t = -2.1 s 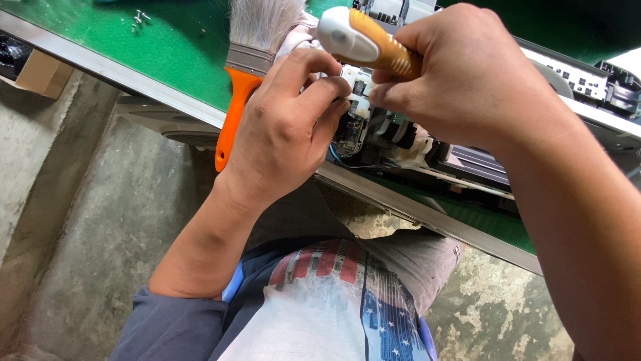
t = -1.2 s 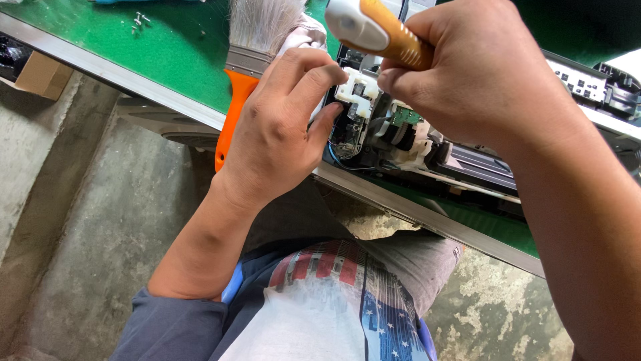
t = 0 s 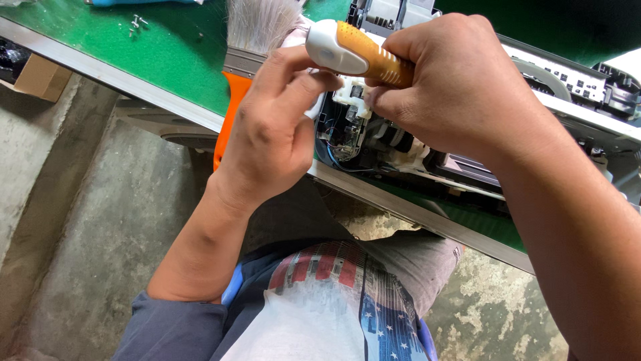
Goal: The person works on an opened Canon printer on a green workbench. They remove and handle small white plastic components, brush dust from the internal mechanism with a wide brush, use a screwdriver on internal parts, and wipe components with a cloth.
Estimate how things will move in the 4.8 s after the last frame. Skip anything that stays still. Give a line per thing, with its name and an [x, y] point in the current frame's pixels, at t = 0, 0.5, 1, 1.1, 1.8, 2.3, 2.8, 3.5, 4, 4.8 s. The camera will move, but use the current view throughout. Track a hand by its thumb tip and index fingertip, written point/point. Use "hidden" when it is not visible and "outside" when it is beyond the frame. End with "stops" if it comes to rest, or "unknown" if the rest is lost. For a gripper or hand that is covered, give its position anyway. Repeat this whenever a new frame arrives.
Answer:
orange and white screwdriver: [371, 57] [379, 56] [388, 40] [384, 39] [377, 52] [374, 52] [499, 225] [439, 262] [438, 257] [439, 254]
small white plastic bracket: [351, 93] [356, 94] [358, 92] [356, 92] [356, 91] [353, 92] [364, 90] [366, 93] [379, 89] [387, 85]
left hand: [291, 112]/[330, 87] [313, 103]/[337, 94] [315, 101]/[339, 92] [313, 101]/[339, 91] [315, 102]/[338, 91] [314, 103]/[336, 92] [323, 121]/[366, 95] [315, 98]/[329, 61] [373, 85]/[385, 71] [385, 96]/[391, 93]
right hand: [376, 95]/[387, 80] [377, 93]/[386, 74] [375, 79]/[391, 67] [372, 80]/[387, 67] [366, 103]/[383, 76] [366, 98]/[386, 78] [470, 245]/[465, 195] [431, 280]/[429, 257] [433, 277]/[428, 256] [432, 272]/[429, 245]

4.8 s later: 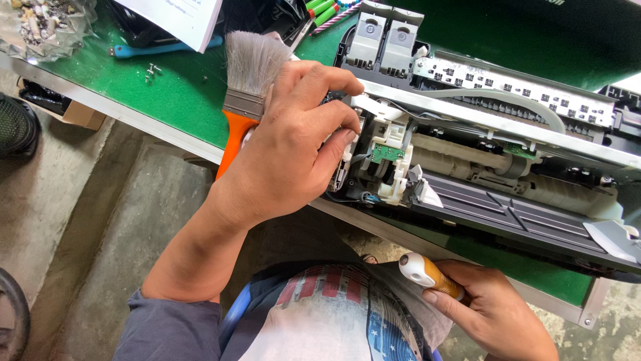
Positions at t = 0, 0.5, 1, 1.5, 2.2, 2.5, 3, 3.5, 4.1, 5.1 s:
small white plastic bracket: [353, 122] [351, 108] [347, 124] [342, 129] [339, 132] [339, 132] [339, 117] [341, 135] [339, 138] [345, 140]
left hand: [349, 134]/[353, 132] [353, 86]/[351, 89] [333, 144]/[351, 134] [323, 128]/[340, 115] [319, 143]/[327, 118] [323, 142]/[329, 118] [330, 129]/[330, 101] [320, 135]/[328, 129] [310, 138]/[331, 121] [354, 174]/[370, 102]

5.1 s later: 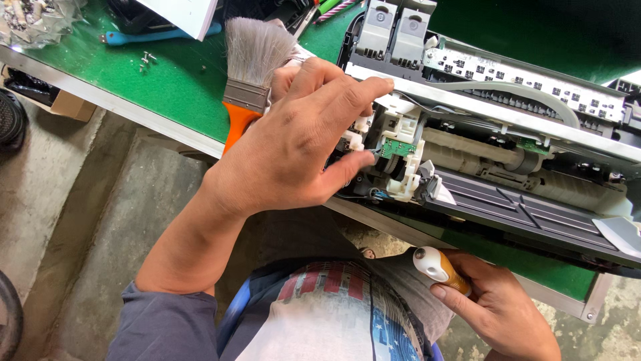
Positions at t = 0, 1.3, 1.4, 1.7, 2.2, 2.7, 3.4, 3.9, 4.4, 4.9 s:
orange and white screwdriver: [446, 271] [456, 287] [478, 302] [548, 187] [370, 119] [369, 102] [365, 127] [368, 110] [367, 115] [349, 114]
small white plastic bracket: [358, 128] [350, 130] [346, 127] [346, 127] [343, 142] [344, 135] [348, 147] [343, 138] [344, 142] [339, 140]
left hand: [365, 164]/[389, 87] [322, 124]/[342, 97] [297, 108]/[324, 83] [303, 132]/[310, 107] [305, 152]/[312, 117] [313, 160]/[328, 129] [295, 159]/[320, 120] [296, 160]/[325, 120] [288, 163]/[317, 116] [287, 163]/[320, 118]
right hand: [431, 286]/[434, 254] [436, 308]/[434, 283] [443, 312]/[440, 289] [488, 186]/[495, 167] [376, 146]/[390, 132] [373, 141]/[381, 130] [368, 164]/[386, 149] [369, 162]/[380, 137] [367, 145]/[383, 133] [363, 147]/[378, 128]

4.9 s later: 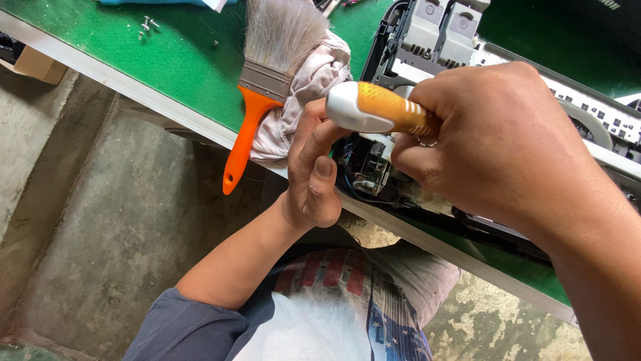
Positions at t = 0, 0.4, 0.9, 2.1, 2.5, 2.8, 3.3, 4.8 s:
orange and white screwdriver: [391, 110] [385, 105] [401, 101] [423, 89] [410, 108] [411, 109] [406, 110] [405, 110]
small white plastic bracket: [379, 138] [380, 136] [379, 135] [388, 129] [385, 140] [386, 141] [380, 141] [391, 136]
left hand: [325, 162]/[361, 112] [327, 163]/[366, 116] [319, 161]/[355, 114] [345, 176]/[371, 126] [348, 176]/[367, 122] [350, 175]/[368, 123] [321, 170]/[359, 117] [316, 163]/[356, 118]
right hand: [403, 148]/[421, 128] [408, 150]/[431, 131] [402, 145]/[415, 112] [408, 135]/[420, 98] [415, 139]/[434, 124] [417, 146]/[433, 129] [406, 148]/[419, 123] [416, 141]/[399, 97]

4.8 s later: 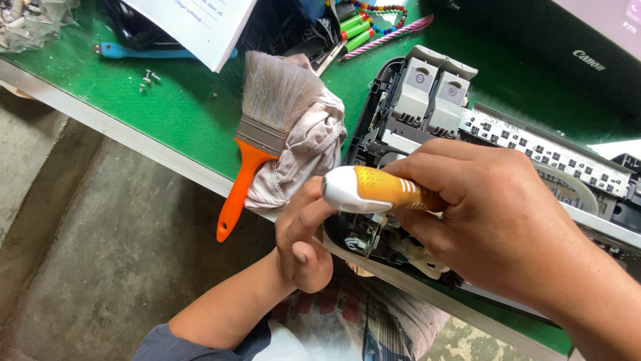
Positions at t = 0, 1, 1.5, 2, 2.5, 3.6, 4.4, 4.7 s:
orange and white screwdriver: [389, 191] [391, 187] [376, 190] [354, 175] [373, 185] [385, 194] [391, 189] [387, 197]
small white plastic bracket: [375, 216] [378, 212] [373, 215] [362, 206] [366, 216] [375, 223] [369, 220] [366, 225]
left hand: [301, 246]/[342, 192] [312, 251]/[348, 196] [302, 252]/[339, 195] [293, 252]/[341, 193] [298, 254]/[345, 195] [299, 252]/[334, 193] [310, 258]/[349, 204] [313, 258]/[348, 203]
right hand: [399, 221]/[383, 178] [397, 222]/[411, 200] [396, 219]/[412, 206] [390, 214]/[412, 200] [386, 220]/[410, 204] [398, 229]/[416, 209] [383, 224]/[409, 209] [387, 251]/[397, 206]

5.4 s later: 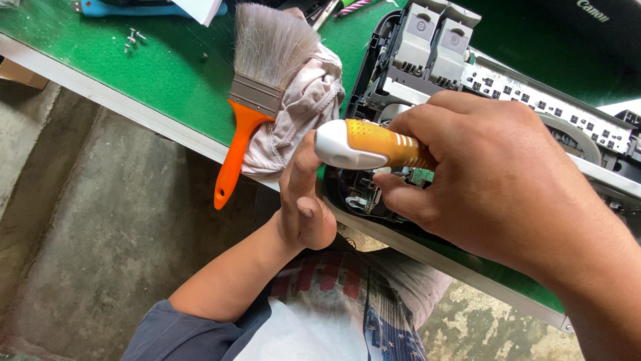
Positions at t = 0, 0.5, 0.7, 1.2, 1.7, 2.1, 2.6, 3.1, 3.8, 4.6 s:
orange and white screwdriver: [381, 146] [385, 149] [387, 150] [384, 161] [412, 135] [402, 139] [396, 135] [397, 136] [399, 132] [418, 132]
small white plastic bracket: [379, 172] [379, 175] [378, 176] [371, 136] [378, 163] [378, 165] [377, 164] [377, 165] [376, 163] [377, 160]
left hand: [307, 199]/[338, 140] [308, 192]/[349, 141] [306, 193]/[350, 143] [322, 203]/[364, 150] [323, 195]/[364, 145] [324, 199]/[360, 142] [324, 202]/[361, 144] [304, 197]/[345, 132] [313, 204]/[356, 139] [319, 209]/[363, 147]
right hand: [387, 189]/[398, 138] [386, 193]/[400, 146] [385, 190]/[398, 145] [394, 191]/[391, 135] [422, 169]/[424, 147] [403, 171]/[412, 147] [404, 163]/[404, 137] [400, 164]/[401, 137] [401, 163]/[403, 137] [418, 164]/[424, 130]

